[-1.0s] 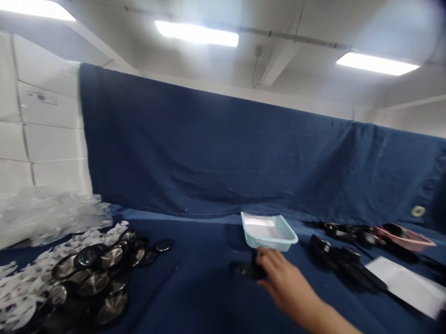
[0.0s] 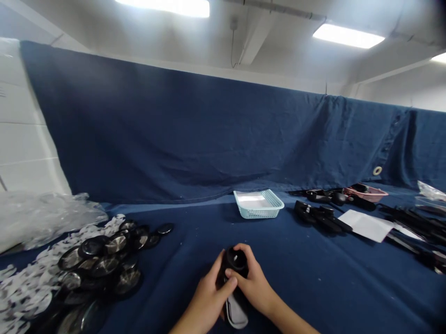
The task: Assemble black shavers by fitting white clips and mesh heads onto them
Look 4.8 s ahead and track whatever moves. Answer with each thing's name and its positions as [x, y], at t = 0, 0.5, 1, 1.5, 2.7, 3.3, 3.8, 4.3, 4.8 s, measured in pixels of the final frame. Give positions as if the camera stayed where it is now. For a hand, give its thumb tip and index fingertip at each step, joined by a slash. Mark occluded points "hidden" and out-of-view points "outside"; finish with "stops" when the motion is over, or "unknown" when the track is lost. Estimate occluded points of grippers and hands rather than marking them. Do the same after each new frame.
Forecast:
black shaver body: [233, 276] [232, 287] [228, 290] [228, 293] [230, 289] [226, 311] stops
round metal mesh head: hidden hidden hidden hidden [205, 276] [217, 288] [213, 280] [214, 275] [219, 277]
round metal mesh head: hidden hidden hidden hidden [211, 274] [225, 289] [234, 290] [238, 286] [243, 281]
left hand: [236, 275]/[225, 251] [190, 256]/[191, 250] [132, 290]/[147, 270] [145, 279]/[155, 262] [209, 284]/[220, 268] [215, 301]/[214, 269] [203, 284]/[206, 258] [203, 276]/[208, 254] [218, 302]/[211, 264]
right hand: [229, 271]/[233, 251] [228, 281]/[228, 251] [228, 281]/[229, 253] [228, 283]/[228, 255] [229, 286]/[230, 251] [224, 312]/[227, 257] [227, 317]/[230, 269] [232, 310]/[233, 265] [236, 303]/[240, 260]

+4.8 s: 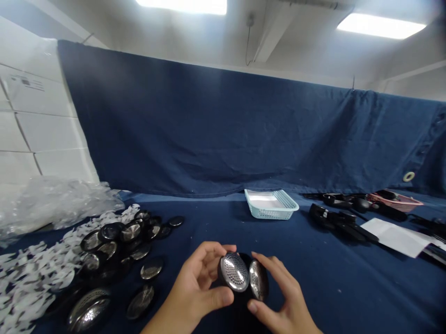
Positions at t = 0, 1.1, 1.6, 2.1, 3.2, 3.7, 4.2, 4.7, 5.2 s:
round metal mesh head: [233, 272] [230, 278] [231, 281] [228, 279] [218, 264] [208, 271] [199, 277] stops
round metal mesh head: [257, 279] [257, 266] [256, 267] [254, 268] [249, 277] [246, 254] [247, 260] [244, 259] [240, 269]
left hand: [233, 298]/[224, 258] [229, 303]/[238, 260] [232, 305]/[239, 261] [229, 301]/[237, 260] [224, 280]/[222, 247] [220, 288]/[229, 256] [233, 295]/[236, 260] [233, 296]/[242, 259] [237, 291]/[236, 269]
right hand: [249, 301]/[254, 257] [253, 282]/[258, 252] [252, 282]/[256, 252] [252, 285]/[255, 253] [249, 297]/[248, 259] [244, 266]/[246, 246] [242, 269]/[246, 253] [240, 278]/[241, 254] [242, 288]/[244, 254]

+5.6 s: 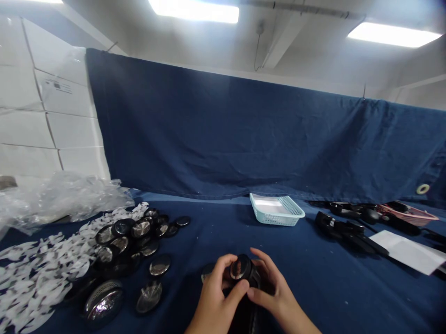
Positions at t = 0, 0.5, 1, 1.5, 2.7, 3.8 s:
black shaver body: [249, 302] [256, 280] [256, 284] [256, 278] [264, 296] [264, 290]
round metal mesh head: [240, 267] [236, 265] [234, 272] [235, 271] [245, 283] [241, 274]
left hand: [243, 280]/[239, 260] [240, 283]/[236, 249] [240, 289]/[234, 254] [240, 277]/[240, 266] [246, 310]/[250, 274] [244, 294]/[239, 259]
right hand: [250, 284]/[251, 251] [258, 268]/[248, 256] [259, 278]/[251, 258] [257, 298]/[254, 258] [265, 272]/[259, 270] [260, 270]/[252, 263]

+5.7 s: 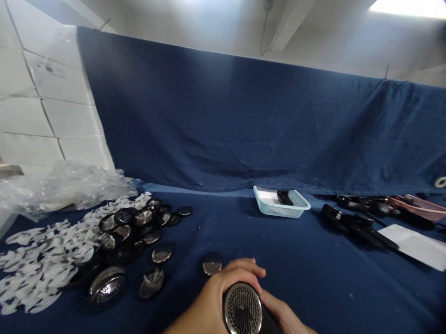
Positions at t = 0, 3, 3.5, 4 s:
black shaver body: [266, 322] [250, 289] [253, 293] [233, 274]
left hand: outside/[261, 295] [233, 285]/[240, 266] [241, 291]/[242, 271] [216, 248]/[230, 259]

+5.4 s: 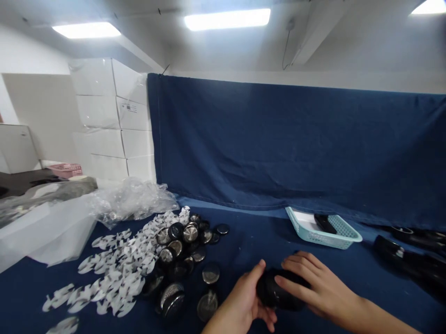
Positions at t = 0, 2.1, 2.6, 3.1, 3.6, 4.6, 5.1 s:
black shaver body: [284, 289] hidden hidden [332, 325] [334, 331] outside outside
round metal mesh head: [262, 288] hidden hidden [306, 306] stops
white plastic clip: hidden [320, 304] [295, 279] [276, 261] stops
left hand: [261, 261]/[277, 286] [326, 291]/[319, 297] unknown

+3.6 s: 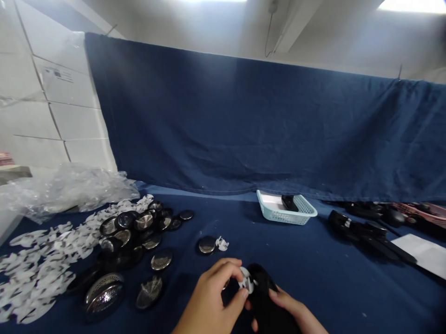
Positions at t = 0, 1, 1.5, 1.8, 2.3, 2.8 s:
black shaver body: [268, 304] [268, 309] [269, 310] [269, 313] [267, 315] [267, 320]
white plastic clip: [245, 280] [250, 276] [254, 275] [254, 279] [253, 283] [252, 290]
left hand: [240, 291]/[245, 290] [247, 283]/[251, 267] [249, 277]/[253, 268] [253, 285]/[254, 270] [250, 293]/[257, 276] [245, 298]/[261, 291]
right hand: [271, 293]/[247, 283] [273, 297]/[244, 292] [271, 287]/[245, 312] [273, 291]/[248, 307] [274, 293]/[248, 300] [271, 304]/[245, 291]

